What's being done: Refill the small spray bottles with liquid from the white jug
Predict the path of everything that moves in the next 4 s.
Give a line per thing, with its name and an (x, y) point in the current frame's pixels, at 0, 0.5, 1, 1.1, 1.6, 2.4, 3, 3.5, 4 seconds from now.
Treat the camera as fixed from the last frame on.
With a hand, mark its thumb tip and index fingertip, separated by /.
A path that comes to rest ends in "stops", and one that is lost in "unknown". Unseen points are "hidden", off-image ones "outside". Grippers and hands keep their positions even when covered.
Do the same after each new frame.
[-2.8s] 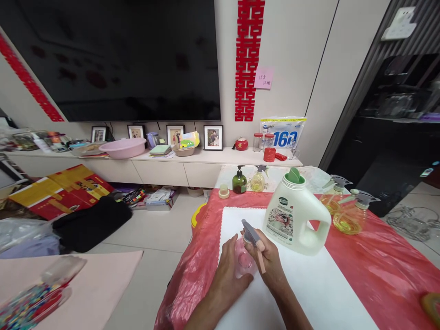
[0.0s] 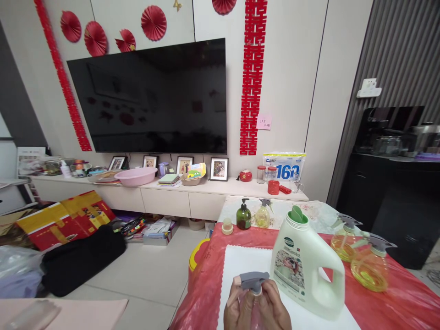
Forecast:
left hand: (252, 287)/(255, 278) (250, 287)/(250, 281) (264, 290)/(254, 286) (264, 290)/(253, 287) (261, 290)/(255, 287) (254, 288)/(254, 286) (252, 286)/(253, 289) (261, 295)/(254, 288) (258, 291)/(256, 288)
right hand: (261, 293)/(253, 286) (257, 293)/(249, 283) (256, 296)/(252, 283) (255, 296)/(252, 283) (264, 291)/(249, 276) (259, 295)/(251, 280) (253, 298)/(251, 285) (258, 301)/(253, 283) (262, 295)/(251, 281)

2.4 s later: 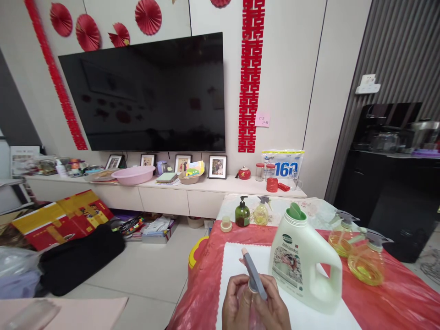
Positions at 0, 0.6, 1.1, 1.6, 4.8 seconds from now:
pink spray bottle with grey trigger: (252, 294) (251, 295) (251, 295) (252, 295) (262, 307)
left hand: (252, 285)/(252, 283) (250, 283)/(251, 285) (259, 292)/(252, 285) (256, 288)/(254, 284) outside/(246, 295)

